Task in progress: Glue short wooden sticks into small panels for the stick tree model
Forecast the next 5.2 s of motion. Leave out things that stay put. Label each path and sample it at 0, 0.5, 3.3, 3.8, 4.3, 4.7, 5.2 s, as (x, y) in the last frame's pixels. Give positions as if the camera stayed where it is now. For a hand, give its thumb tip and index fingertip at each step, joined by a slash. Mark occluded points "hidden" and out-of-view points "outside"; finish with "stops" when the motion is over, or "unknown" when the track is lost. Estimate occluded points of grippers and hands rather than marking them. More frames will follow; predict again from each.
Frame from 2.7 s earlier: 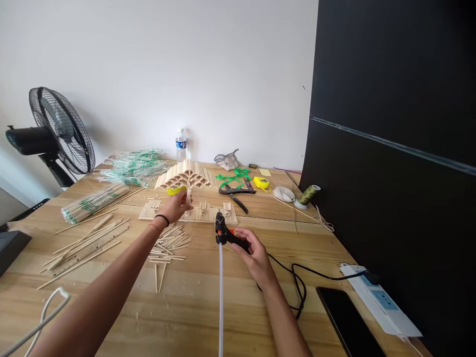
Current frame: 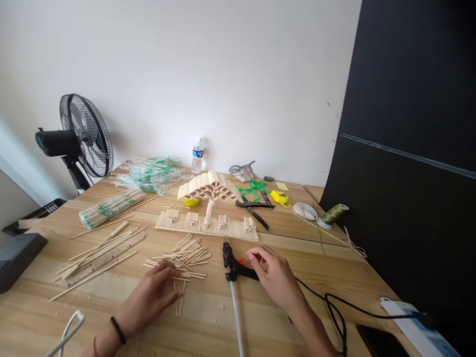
black hot glue gun: (233, 264) (233, 264) (233, 264) (233, 264) (233, 264) (233, 264) (252, 264)
short wooden stick: (176, 299) (176, 299) (176, 299) (176, 299) (176, 299) (189, 300) (206, 300)
left hand: (182, 291)/(182, 283) (172, 310)/(178, 285) (179, 313)/(191, 285) (176, 314)/(189, 286) (175, 311)/(187, 282) (177, 309)/(194, 279) (197, 321)/(216, 289)
right hand: (250, 252)/(246, 260) (249, 278)/(238, 257) unknown

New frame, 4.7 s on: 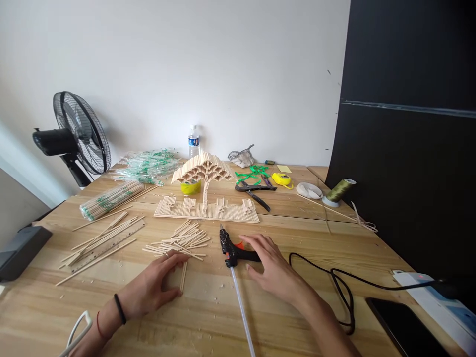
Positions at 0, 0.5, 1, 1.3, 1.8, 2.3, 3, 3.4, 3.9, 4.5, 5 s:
black hot glue gun: (231, 250) (250, 243) (261, 238) (258, 242) (257, 244) (253, 247) (252, 266) (249, 272) stops
short wooden stick: (190, 279) (205, 279) (210, 283) (210, 283) (210, 283) (211, 281) (207, 260) stops
left hand: (177, 289)/(192, 260) (197, 298)/(214, 268) (201, 309)/(218, 272) (201, 304)/(217, 270) (204, 296)/(216, 269) (205, 295)/(216, 270) (204, 275)/(204, 245) stops
right hand: (252, 266)/(237, 242) (253, 256)/(249, 245) (253, 241)/(250, 248) (249, 244)/(250, 253) (248, 247)/(249, 259) (243, 252)/(248, 262) (240, 276)/(244, 288) (236, 283)/(239, 292) (236, 283)/(243, 300) (235, 285)/(243, 297) (234, 280)/(243, 296)

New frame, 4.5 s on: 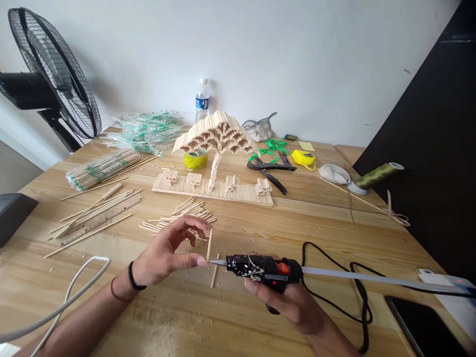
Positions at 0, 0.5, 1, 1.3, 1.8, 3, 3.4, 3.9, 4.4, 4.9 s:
black hot glue gun: (264, 270) (264, 267) (265, 265) (265, 263) (267, 260) (269, 255) (268, 257) (268, 230) stops
short wooden stick: (215, 271) (215, 271) (215, 271) (215, 271) (215, 271) (215, 271) (215, 271) (215, 271) (212, 274) (226, 263)
left hand: (206, 264)/(207, 231) (206, 266)/(208, 232) (206, 268)/(208, 233) (206, 270)/(210, 234) (206, 273)/(210, 235) (205, 275)/(212, 237) (205, 274)/(211, 237) (206, 260)/(206, 232) (205, 259)/(205, 230) (209, 272)/(213, 239)
right hand: (244, 279)/(251, 289) (243, 273)/(250, 288) (243, 269)/(250, 283) (245, 266)/(244, 276) (246, 262)/(252, 277) (248, 255)/(264, 276) (249, 260)/(258, 276) (268, 239)/(270, 231) (212, 288)/(215, 264) (218, 287)/(237, 250)

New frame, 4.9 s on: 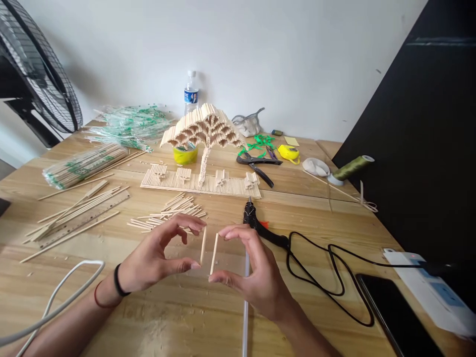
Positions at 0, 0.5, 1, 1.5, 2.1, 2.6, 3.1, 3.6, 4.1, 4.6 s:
short wooden stick: (203, 246) (208, 254) (208, 257) (208, 257) (207, 258) (208, 258) (208, 258) (208, 259) (203, 261) (179, 218)
short wooden stick: (214, 254) (213, 256) (212, 258) (211, 257) (211, 258) (212, 258) (212, 258) (213, 260) (207, 261) (178, 221)
left hand: (199, 265)/(202, 232) (202, 276)/(207, 241) (203, 281)/(209, 247) (202, 278)/(208, 244) (203, 281)/(210, 246) (203, 280)/(211, 241) (202, 279)/(211, 244) (203, 279)/(210, 247) (197, 278)/(207, 243) (180, 232)/(178, 208)
right hand: (208, 278)/(227, 241) (204, 283)/(225, 244) (202, 287)/(223, 245) (203, 280)/(219, 242) (202, 281)/(220, 245) (204, 284)/(220, 242) (202, 282)/(220, 242) (202, 282)/(218, 242) (227, 241)/(225, 236) (215, 241)/(207, 245)

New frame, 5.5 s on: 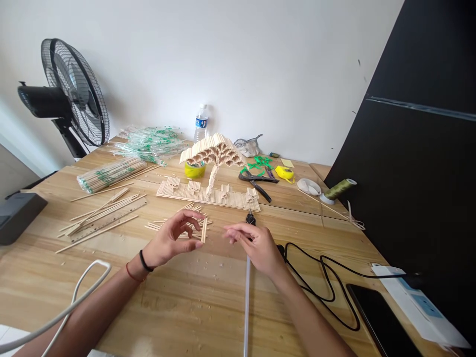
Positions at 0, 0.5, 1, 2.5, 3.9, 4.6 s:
black hot glue gun: (251, 220) (251, 220) (251, 220) (262, 238) (251, 254) (249, 250)
short wooden stick: (203, 230) (214, 243) (214, 246) (206, 229) (207, 234) (208, 236)
short wooden stick: (205, 230) (216, 243) (216, 246) (207, 230) (209, 233) (210, 235)
left hand: (203, 245)/(203, 220) (209, 260)/(214, 232) (212, 261)/(218, 234) (205, 248)/(205, 218) (207, 253)/(208, 226) (208, 256)/(209, 230)
right hand: (227, 228)/(221, 233) (210, 263)/(215, 228) (210, 262)/(214, 231) (244, 240)/(245, 250) (234, 264)/(238, 268) (233, 256)/(238, 272)

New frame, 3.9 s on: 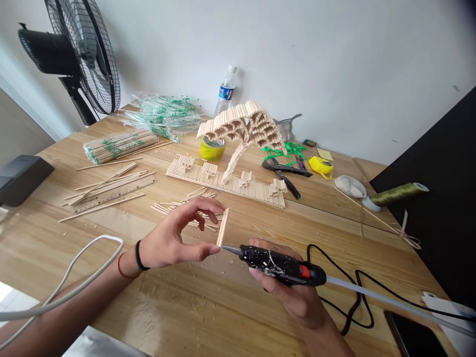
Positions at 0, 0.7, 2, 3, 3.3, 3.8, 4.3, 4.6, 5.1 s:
black hot glue gun: (281, 267) (282, 263) (286, 255) (291, 251) (292, 251) (274, 229) (260, 219) (255, 218) (255, 218)
short wooden stick: (221, 228) (222, 231) (225, 237) (226, 241) (226, 241) (222, 230) (193, 186) (195, 192) (194, 198)
short wooden stick: (224, 228) (225, 231) (228, 238) (228, 242) (229, 241) (224, 231) (196, 186) (197, 192) (198, 198)
left hand: (219, 251)/(223, 218) (219, 255)/(224, 224) (220, 261)/(221, 236) (218, 264)/(218, 248) (217, 264)/(219, 249) (217, 251)/(213, 238) (198, 198)/(190, 199) (199, 205)/(191, 202) (194, 216)/(188, 207)
right hand: (249, 268)/(254, 272) (250, 259)/(254, 277) (254, 252)/(254, 264) (258, 246)/(268, 266) (259, 245)/(276, 267) (259, 227)/(264, 232) (256, 223)/(253, 215) (206, 224)/(201, 226) (230, 223)/(227, 222)

